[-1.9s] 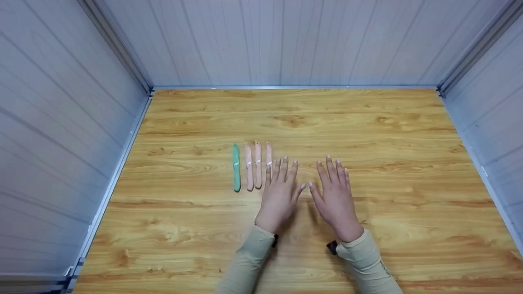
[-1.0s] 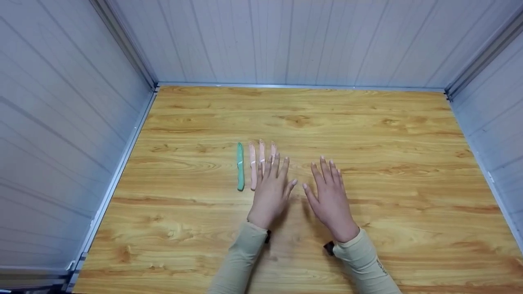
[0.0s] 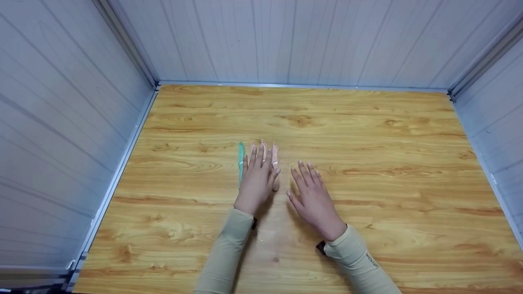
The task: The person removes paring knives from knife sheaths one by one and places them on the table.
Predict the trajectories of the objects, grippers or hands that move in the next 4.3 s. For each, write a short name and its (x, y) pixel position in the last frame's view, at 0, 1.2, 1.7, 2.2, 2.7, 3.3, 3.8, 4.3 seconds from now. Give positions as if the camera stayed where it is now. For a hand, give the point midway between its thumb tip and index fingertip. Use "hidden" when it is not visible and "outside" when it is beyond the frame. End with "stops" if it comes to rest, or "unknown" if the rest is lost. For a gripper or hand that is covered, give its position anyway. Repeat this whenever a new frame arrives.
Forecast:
right hand: (287, 179) (270, 187) (268, 185) (268, 185) (268, 185) (268, 177) (270, 179) (275, 176)

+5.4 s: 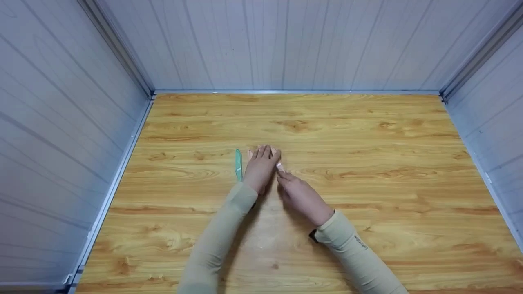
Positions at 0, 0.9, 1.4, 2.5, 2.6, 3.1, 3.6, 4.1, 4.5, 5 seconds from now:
pink-handled paring knife: (281, 169) (287, 164) (292, 163) (297, 173) (297, 174) (300, 176) (306, 179) (309, 181) (312, 181) (316, 182)
pink knife sheath: (275, 155) (282, 159) (286, 161) (293, 173) (293, 174) (296, 175) (302, 179) (305, 181) (307, 182) (311, 183)
left hand: (269, 163) (274, 153) (277, 154) (286, 167) (288, 168) (290, 172) (295, 175) (300, 177) (303, 179) (307, 180)
right hand: (277, 180) (289, 175) (293, 174) (300, 174) (300, 174) (302, 176) (308, 178) (311, 179) (315, 180) (318, 181)

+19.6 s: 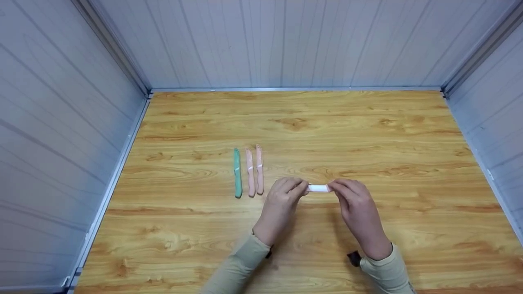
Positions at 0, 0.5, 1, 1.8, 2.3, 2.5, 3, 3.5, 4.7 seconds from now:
pink knife sheath: (306, 189) (306, 189) (306, 189) (301, 188) (300, 188) (299, 187) (299, 188) (300, 188) (298, 195)

